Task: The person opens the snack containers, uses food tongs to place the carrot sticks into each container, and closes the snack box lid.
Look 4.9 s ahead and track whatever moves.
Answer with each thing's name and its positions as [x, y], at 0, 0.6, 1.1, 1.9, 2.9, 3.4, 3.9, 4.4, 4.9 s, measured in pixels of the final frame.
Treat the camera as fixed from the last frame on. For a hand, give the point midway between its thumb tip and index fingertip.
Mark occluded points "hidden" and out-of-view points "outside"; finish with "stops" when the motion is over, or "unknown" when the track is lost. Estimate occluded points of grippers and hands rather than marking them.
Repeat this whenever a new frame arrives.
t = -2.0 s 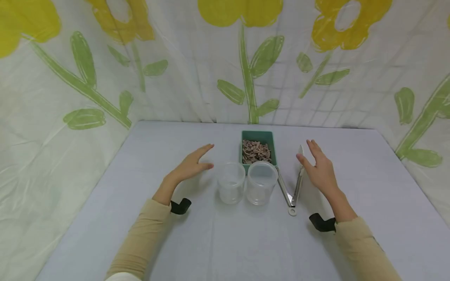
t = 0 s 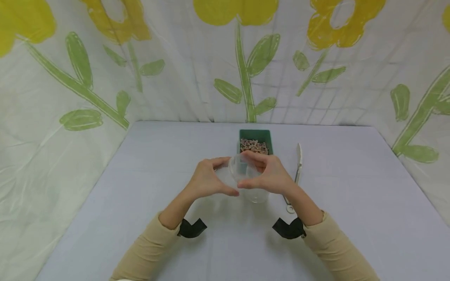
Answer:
clear plastic jar: [231, 176] [235, 198] [229, 169] [232, 187] [225, 176] stops
clear plastic jar: [258, 191] [258, 191] [258, 191] [258, 191] [258, 191] [258, 191] [258, 191] [258, 182] [268, 190]
clear round lid: [244, 168] [248, 181] [240, 162] [243, 182] [236, 219] [229, 219] stops
clear round lid: [261, 171] [261, 171] [261, 171] [261, 171] [261, 171] [261, 171] [261, 171] [260, 169] [283, 171]
left hand: [233, 176] [238, 193] [232, 169] [235, 188] [222, 173] [225, 175] [225, 175] [225, 176] [212, 171]
right hand: [238, 167] [244, 181] [247, 155] [238, 182] [230, 221] [221, 222] [213, 216] [253, 170] [269, 173]

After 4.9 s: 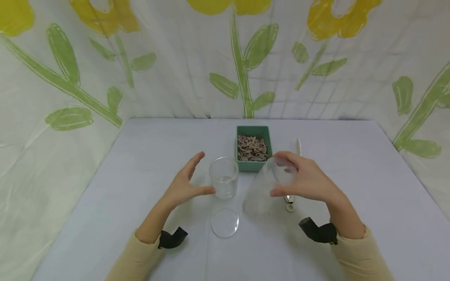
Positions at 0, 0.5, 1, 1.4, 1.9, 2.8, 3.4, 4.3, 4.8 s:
clear plastic jar: [266, 190] [242, 232] [234, 209] [237, 206] [231, 234] [262, 212] [267, 187] [262, 179] [262, 179]
clear round lid: [283, 171] [267, 209] [254, 197] [254, 193] [257, 218] [301, 188] [282, 215] [260, 221] [263, 222]
left hand: [208, 171] [246, 211] [239, 207] [237, 205] [241, 227] [259, 207] [261, 183] [255, 184] [239, 201]
right hand: [268, 173] [259, 211] [252, 193] [248, 190] [253, 217] [291, 184] [267, 215] [255, 221] [283, 187]

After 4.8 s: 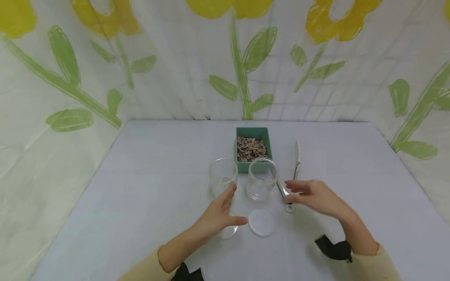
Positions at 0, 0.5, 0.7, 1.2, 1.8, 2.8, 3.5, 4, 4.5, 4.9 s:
clear plastic jar: [223, 178] [223, 178] [223, 178] [221, 175] [215, 168] hidden hidden [224, 166] [222, 162] [220, 155]
metal food tongs with white tips: [289, 180] [289, 180] [290, 184] [309, 167] [293, 146] [275, 148] [281, 150] [291, 148] stops
bunch of brownish snack sticks: hidden hidden hidden hidden hidden hidden [246, 143] [250, 139] [250, 132] [245, 126]
left hand: [239, 201] [205, 178] [209, 175] [218, 175] [210, 168] unknown
right hand: [283, 188] [289, 171] [286, 174] [303, 173] [294, 150] [273, 153] [276, 153] [284, 151] stops

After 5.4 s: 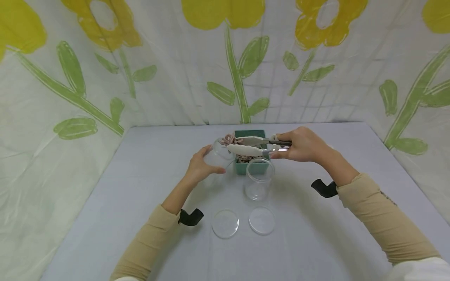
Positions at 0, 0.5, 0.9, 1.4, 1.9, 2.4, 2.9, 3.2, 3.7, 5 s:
clear plastic jar: [219, 156] [221, 160] [221, 164] [212, 167] [216, 171] [218, 171] [218, 170] [219, 170] [220, 169] [229, 154]
metal food tongs with white tips: [277, 146] [271, 149] [265, 151] [274, 135] [275, 143] [267, 146] [269, 146] [270, 147] [274, 146] [267, 136]
bunch of brownish snack sticks: [229, 140] [224, 155] [220, 162] [213, 176] [217, 181] [218, 181] [219, 181] [220, 181] [220, 180] [224, 167]
bunch of brownish snack sticks: hidden hidden hidden hidden hidden hidden hidden [244, 146] [243, 143] [238, 130]
left hand: [215, 157] [216, 162] [218, 165] [210, 164] [213, 168] [215, 168] [215, 168] [216, 167] [218, 167] [230, 146]
right hand: [270, 149] [262, 152] [257, 154] [269, 137] [274, 149] [263, 149] [267, 151] [270, 154] [271, 151] [267, 144]

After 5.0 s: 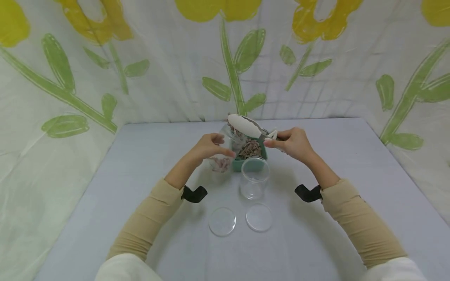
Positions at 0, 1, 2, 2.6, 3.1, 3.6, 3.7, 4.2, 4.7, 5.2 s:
clear plastic jar: [225, 151] [220, 153] [214, 164] [213, 164] [215, 163] stops
metal food tongs with white tips: [264, 133] [269, 135] [267, 138] [264, 140] [265, 143] [276, 141] [279, 140] [286, 140] [271, 144] [268, 147]
bunch of brownish snack sticks: hidden hidden hidden hidden [243, 144] [241, 139] [242, 136] [242, 135] [223, 142] [216, 155]
left hand: [226, 143] [218, 151] [210, 163] [210, 163] [213, 163] [214, 160] stops
right hand: [264, 141] [271, 146] [264, 142] [259, 143] [262, 146] [271, 144] [274, 144] [280, 144] [268, 148] [264, 152]

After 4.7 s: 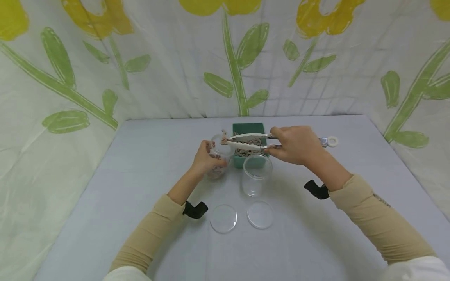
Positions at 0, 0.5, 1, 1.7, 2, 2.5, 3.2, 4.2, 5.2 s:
metal food tongs with white tips: [274, 142] [270, 145] [275, 131] [266, 137] [265, 139] [273, 139] [258, 140] [261, 123] [287, 130]
bunch of brownish snack sticks: [225, 139] [218, 152] hidden hidden hidden hidden hidden hidden hidden
bunch of brownish snack sticks: hidden hidden hidden hidden [240, 141] [240, 140] [220, 139] hidden hidden
left hand: [217, 154] [218, 157] [210, 156] [211, 159] [211, 159] [211, 160] [211, 160] [212, 161] [219, 172]
right hand: [270, 145] [266, 149] [272, 136] [261, 142] [261, 143] [269, 144] [258, 146] [258, 125] [283, 131]

